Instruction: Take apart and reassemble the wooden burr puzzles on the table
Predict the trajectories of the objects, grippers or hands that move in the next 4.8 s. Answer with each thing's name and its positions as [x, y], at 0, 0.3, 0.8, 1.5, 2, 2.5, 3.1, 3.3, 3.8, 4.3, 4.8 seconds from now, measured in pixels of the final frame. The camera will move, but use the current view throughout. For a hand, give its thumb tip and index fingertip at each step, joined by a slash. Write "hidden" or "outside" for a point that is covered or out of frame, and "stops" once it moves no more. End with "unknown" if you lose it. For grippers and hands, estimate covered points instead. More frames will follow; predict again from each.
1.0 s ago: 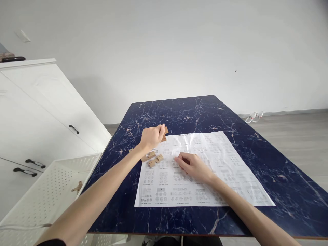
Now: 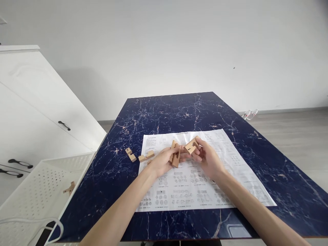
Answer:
flat slotted wooden slat with dark end mark: [192, 146] [194, 143] [192, 145] [180, 147] [181, 146] stops
flat slotted wooden slat: [175, 150] [173, 150] [170, 146] [168, 146] [169, 144] [170, 143] [171, 142] [172, 143] [172, 144] [173, 145] [175, 145]
left hand: [182, 147]/[185, 151] [179, 146]/[185, 146] [175, 141]/[183, 143] [167, 138]/[173, 154] [166, 138]/[176, 150] [172, 142]/[181, 147] [170, 139]/[179, 136] [170, 139]/[180, 137] [172, 139]/[183, 139] [174, 138]/[185, 138] [175, 140]/[187, 139]
right hand: [196, 137]/[200, 152] [198, 136]/[202, 150] [197, 136]/[201, 149] [185, 145]/[183, 151] [185, 146]/[186, 144] [183, 149]/[185, 147] [185, 149]/[186, 147] stops

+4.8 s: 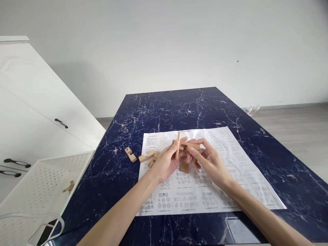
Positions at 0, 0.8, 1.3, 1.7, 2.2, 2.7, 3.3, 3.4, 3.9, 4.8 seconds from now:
flat slotted wooden slat with dark end mark: [188, 146] [186, 146] [186, 145] [185, 146] [182, 146] [178, 148] [177, 147] [178, 147] [182, 142] [198, 132]
flat slotted wooden slat: [178, 145] [177, 146] [178, 146] [175, 145] [179, 147] [182, 149] [183, 149] [183, 149] [187, 146] [201, 134]
left hand: [178, 139]/[190, 138] [179, 140]/[192, 139] [180, 141]/[192, 140] [175, 137]/[181, 131] [179, 138]/[189, 138] [184, 141]/[194, 147] [183, 142]/[194, 139] [181, 140]/[196, 143] [180, 141]/[197, 149] [183, 145]/[185, 146]
right hand: [190, 148]/[191, 148] [189, 149]/[190, 149] [191, 147]/[189, 148] [189, 147]/[185, 152] [188, 149]/[185, 152] [188, 149]/[184, 154] [186, 149]/[185, 157] [187, 148]/[185, 156] [191, 145]/[189, 156] [204, 135]/[200, 143]

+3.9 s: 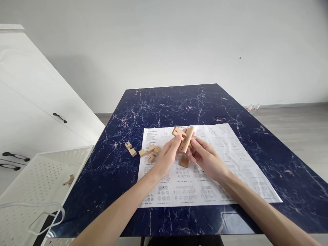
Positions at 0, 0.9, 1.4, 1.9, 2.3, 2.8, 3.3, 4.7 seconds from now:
flat slotted wooden slat with dark end mark: [182, 136] [200, 127] [204, 127] [205, 125] [203, 125] [204, 124] [202, 126] [194, 127]
flat slotted wooden slat: [187, 140] [201, 129] [203, 129] [205, 128] [203, 128] [203, 128] [202, 129] [195, 136]
flat wooden slat with side notch: [184, 159] [184, 159] [187, 154] [177, 137] [178, 134] [178, 133] [180, 138] [194, 134]
left hand: [181, 135]/[197, 143] [183, 139]/[185, 141] [190, 156]/[183, 158] [178, 136]/[175, 140] [180, 136]/[182, 137] [180, 135]/[182, 142] [186, 142]/[178, 127] [187, 139]/[189, 142]
right hand: [191, 139]/[189, 150] [205, 130]/[201, 138] [207, 129]/[204, 137] [208, 129]/[203, 134] [206, 129]/[203, 135] [207, 128]/[202, 133] [206, 129]/[202, 135] [197, 135]/[197, 142]

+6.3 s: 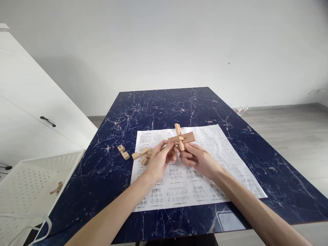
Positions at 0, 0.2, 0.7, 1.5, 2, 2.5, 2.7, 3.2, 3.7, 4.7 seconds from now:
flat slotted wooden slat with dark end mark: [179, 135] [178, 135] [177, 135] [215, 126] stops
flat slotted wooden slat: [181, 139] [181, 141] [179, 137] [217, 126] [216, 129] stops
flat wooden slat with side notch: [182, 139] [181, 139] [179, 135] [217, 128] stops
notched wooden block with dark mark: [124, 152] [124, 152] [124, 152] [124, 152] [124, 152] [124, 152] [124, 152] [127, 159] [125, 150] [156, 163]
notched wooden block: [140, 154] [140, 154] [140, 154] [140, 154] [140, 154] [140, 154] [140, 154] [140, 154] [140, 154] [160, 158]
notched wooden block: [146, 159] [146, 159] [146, 159] [146, 159] [146, 159] [146, 159] [146, 159] [146, 159] [146, 159] [167, 161]
left hand: [176, 142]/[175, 148] [176, 142]/[173, 149] [173, 139]/[174, 144] [176, 143]/[173, 148] [181, 150]/[180, 154] [148, 151]/[149, 145] [126, 154]/[121, 143] [128, 165]/[129, 148] [131, 156]/[131, 139] [169, 170]/[165, 149]
right hand: [184, 143]/[181, 153] [184, 143]/[182, 154] [184, 143]/[182, 153] [214, 130]/[214, 139] [186, 144]/[196, 153] [183, 146]/[193, 155] [184, 146]/[192, 154] [185, 146]/[192, 154] [185, 146]/[190, 153] [182, 147]/[188, 154]

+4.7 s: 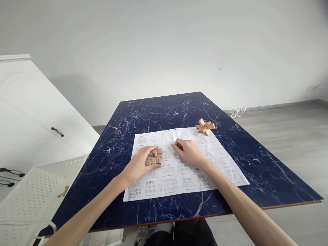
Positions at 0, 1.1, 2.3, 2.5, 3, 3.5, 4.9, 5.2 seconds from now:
notched wooden block with dark mark: [150, 159] [151, 149] [149, 149] [154, 148] [161, 153] [158, 149] [164, 150] [163, 149]
notched wooden block: [159, 156] [169, 144] [163, 152] [163, 151] [174, 140] [176, 136] [162, 150] [160, 148]
left hand: [161, 165]/[159, 147] [156, 159]/[153, 140] [153, 156]/[150, 141] [159, 156]/[155, 138] [168, 166]/[164, 143] [162, 158]/[161, 141] [170, 160]/[162, 144] [169, 158]/[160, 144]
right hand: [174, 145]/[179, 151] [167, 150]/[167, 140] [163, 160]/[159, 144] [164, 152]/[162, 143] [179, 132]/[172, 137] [183, 130]/[181, 135] [167, 143]/[169, 145] [165, 145]/[166, 147]

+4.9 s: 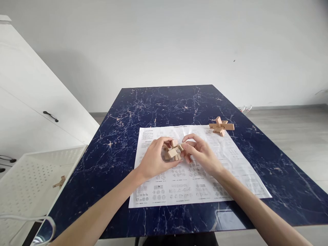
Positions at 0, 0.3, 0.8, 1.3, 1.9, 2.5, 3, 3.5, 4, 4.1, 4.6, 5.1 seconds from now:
notched wooden block with dark mark: [176, 150] [175, 149] [175, 151] [177, 153] [176, 155] [175, 158] [168, 144] [160, 138] [164, 139] [166, 141] [168, 143] [169, 144]
notched wooden block: [167, 156] [167, 156] [167, 156] [167, 156] [167, 156] [167, 156] [167, 156] [167, 156] [177, 147] [179, 145] [185, 144] [184, 143]
notched wooden block: [175, 151] [173, 148] [174, 149] [175, 150] [174, 149] [175, 151] [168, 140] [158, 134] [163, 135] [165, 137] [167, 139] [168, 140]
left hand: [182, 162]/[173, 143] [182, 160]/[172, 143] [181, 163]/[173, 142] [182, 167]/[175, 144] [176, 152]/[178, 146] [176, 149]/[179, 150] [177, 151]/[171, 137] [169, 140]/[163, 131] [175, 148]/[165, 130] [177, 151]/[167, 131] [179, 153]/[169, 133] [179, 153]/[170, 135]
right hand: [182, 144]/[182, 145] [181, 146]/[179, 148] [181, 147]/[181, 152] [182, 147]/[184, 154] [181, 146]/[184, 158] [181, 146]/[189, 165] [184, 142]/[187, 159] [170, 167]/[164, 156] [177, 156]/[179, 139] [178, 155]/[179, 136] [179, 151]/[184, 137] [180, 146]/[184, 137]

